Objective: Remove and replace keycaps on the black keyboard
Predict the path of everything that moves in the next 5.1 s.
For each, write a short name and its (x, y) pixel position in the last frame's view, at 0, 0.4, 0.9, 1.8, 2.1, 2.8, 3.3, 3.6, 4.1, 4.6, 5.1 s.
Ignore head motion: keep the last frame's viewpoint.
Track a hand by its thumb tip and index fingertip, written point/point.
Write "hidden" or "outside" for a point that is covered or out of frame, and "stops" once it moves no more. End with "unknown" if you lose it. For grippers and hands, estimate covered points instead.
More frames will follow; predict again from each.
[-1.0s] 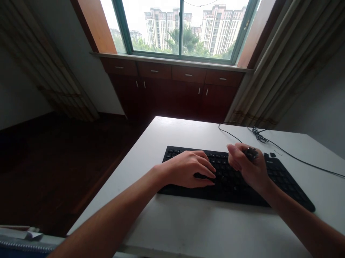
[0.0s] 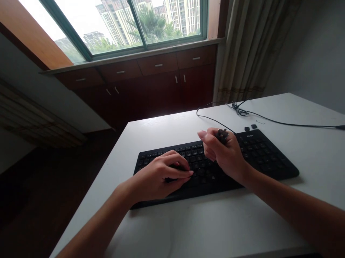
black utility knife: (222, 136) (217, 141) (217, 141) (195, 142) (175, 165) (221, 159) (214, 169) (210, 171) (213, 178) (210, 185) (208, 187)
left hand: (186, 179)/(197, 179) (186, 179)/(195, 174) (185, 179)/(191, 180) (165, 143)/(171, 138) (163, 140)/(167, 137) (181, 164)/(187, 160) (184, 168)/(189, 165) (183, 167)/(188, 165) stops
right hand: (199, 132)/(216, 148) (193, 138)/(211, 154) (194, 137)/(212, 153) (172, 138)/(196, 160) (156, 157)/(177, 178) (206, 167)/(207, 161) (200, 175)/(196, 173) (203, 175)/(193, 172) (205, 178)/(194, 172) (210, 178)/(195, 178) (212, 178)/(194, 178)

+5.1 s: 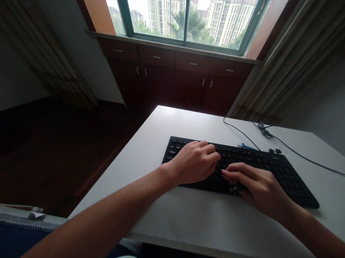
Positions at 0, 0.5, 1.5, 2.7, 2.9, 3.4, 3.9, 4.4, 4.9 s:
black utility knife: (237, 187) (240, 185) (275, 150) (283, 143) (275, 145) (278, 145) (279, 146) (287, 142) (281, 146)
left hand: (218, 161)/(217, 162) (217, 161)/(217, 161) (206, 151)/(210, 149) (220, 168)/(230, 166) (220, 166)/(229, 166) stops
right hand: (241, 180)/(224, 175) (237, 181)/(224, 176) (233, 141)/(244, 171) (271, 142)/(275, 148) (264, 144)/(269, 146) (267, 147)/(272, 150) (270, 149)/(272, 152) (275, 140)/(280, 148) (262, 147)/(279, 155)

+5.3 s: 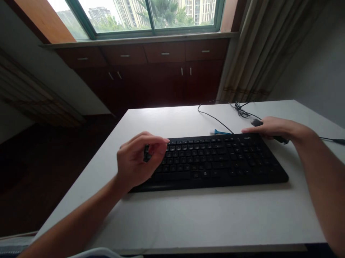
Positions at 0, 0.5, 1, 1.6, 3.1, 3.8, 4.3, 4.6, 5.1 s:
black utility knife: (262, 127) (261, 113) (213, 157) (211, 163) (211, 158) (210, 158) (211, 160) (213, 161) (212, 165)
black keycap: hidden (244, 120) hidden hidden hidden hidden hidden hidden (188, 165)
left hand: (165, 147)/(168, 143) (171, 147)/(174, 139) (186, 162)/(184, 145) (192, 172)/(192, 158) (190, 168)/(184, 162) (185, 164)/(190, 156) (186, 163)/(190, 156) (187, 166)/(191, 158) (190, 176)/(193, 162)
right hand: (242, 130)/(266, 136) (240, 118)/(253, 126) (197, 158)/(202, 156) (194, 162)/(197, 162) (200, 158)/(192, 149) (199, 161)/(196, 152) (203, 160)/(191, 152) (204, 160)/(195, 153) (201, 165)/(192, 156)

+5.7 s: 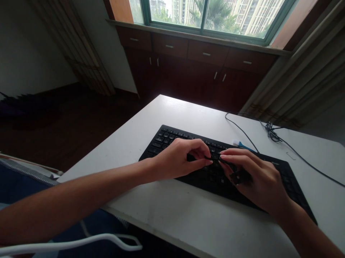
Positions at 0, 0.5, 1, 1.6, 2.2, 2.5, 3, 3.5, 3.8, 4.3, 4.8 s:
black utility knife: (240, 176) (240, 174) (233, 179) (237, 175) (235, 165) (235, 166) (238, 162) stops
black keycap: (209, 159) (212, 164) (212, 166) (213, 169) hidden hidden hidden (217, 167) (216, 167) (217, 168) hidden
left hand: (212, 165)/(210, 158) (214, 174)/(213, 161) (213, 175)/(213, 162) (212, 175)/(216, 167) (214, 175)/(216, 168) (213, 172)/(218, 166) (213, 173)/(221, 172) (212, 172)/(219, 173) (212, 171)/(218, 173) (210, 170)/(220, 172) (208, 170)/(216, 171)
right hand: (227, 168)/(222, 161) (230, 169)/(223, 158) (226, 174)/(219, 171) (232, 172)/(222, 166) (228, 165)/(224, 158) (225, 164)/(223, 156) (227, 159)/(227, 154) (231, 156)/(230, 154) stops

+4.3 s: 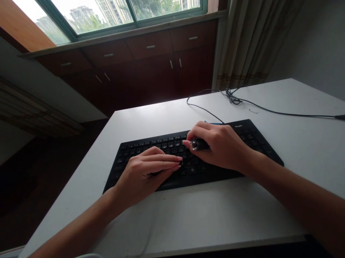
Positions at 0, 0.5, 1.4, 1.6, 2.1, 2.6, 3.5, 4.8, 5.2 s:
black utility knife: (199, 144) (198, 144) (197, 145) (197, 144) (198, 143) (208, 126) (161, 154) (203, 164) (204, 168)
left hand: (175, 168)/(183, 166) (175, 169)/(180, 167) (176, 169)/(182, 166) (175, 170)/(183, 166) (175, 169)/(183, 161) (162, 155)/(169, 146) (154, 154)/(164, 147) (170, 169)/(178, 163) (171, 169)/(177, 166)
right hand: (189, 144)/(191, 142) (190, 144)/(192, 142) (189, 143)/(190, 140) (189, 142)/(190, 141) (188, 141)/(193, 142) (180, 127)/(209, 147) (138, 147)/(165, 170) (194, 165)/(184, 162) (198, 163)/(182, 165)

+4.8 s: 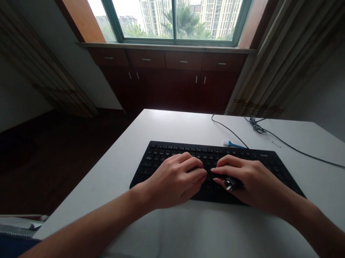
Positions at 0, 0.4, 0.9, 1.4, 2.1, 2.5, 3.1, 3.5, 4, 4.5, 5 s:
black utility knife: (232, 183) (234, 188) (237, 190) (235, 186) (239, 184) (266, 162) (231, 163) (277, 150) (298, 167) (298, 172) (298, 172)
left hand: (202, 179)/(209, 176) (202, 180)/(206, 178) (203, 180)/(206, 178) (203, 181)/(207, 178) (203, 180)/(207, 177) (197, 168)/(207, 161) (195, 166)/(203, 160) (198, 168)/(205, 160) (192, 163)/(199, 158) (139, 181)/(135, 160) (147, 194)/(142, 161)
right hand: (222, 182)/(212, 176) (226, 181)/(212, 178) (227, 185)/(220, 187) (227, 186)/(213, 181) (223, 185)/(222, 184) (234, 151)/(253, 186) (207, 153)/(224, 178) (270, 153)/(276, 142) (301, 170)/(299, 160) (310, 205)/(329, 186) (301, 220)/(301, 193)

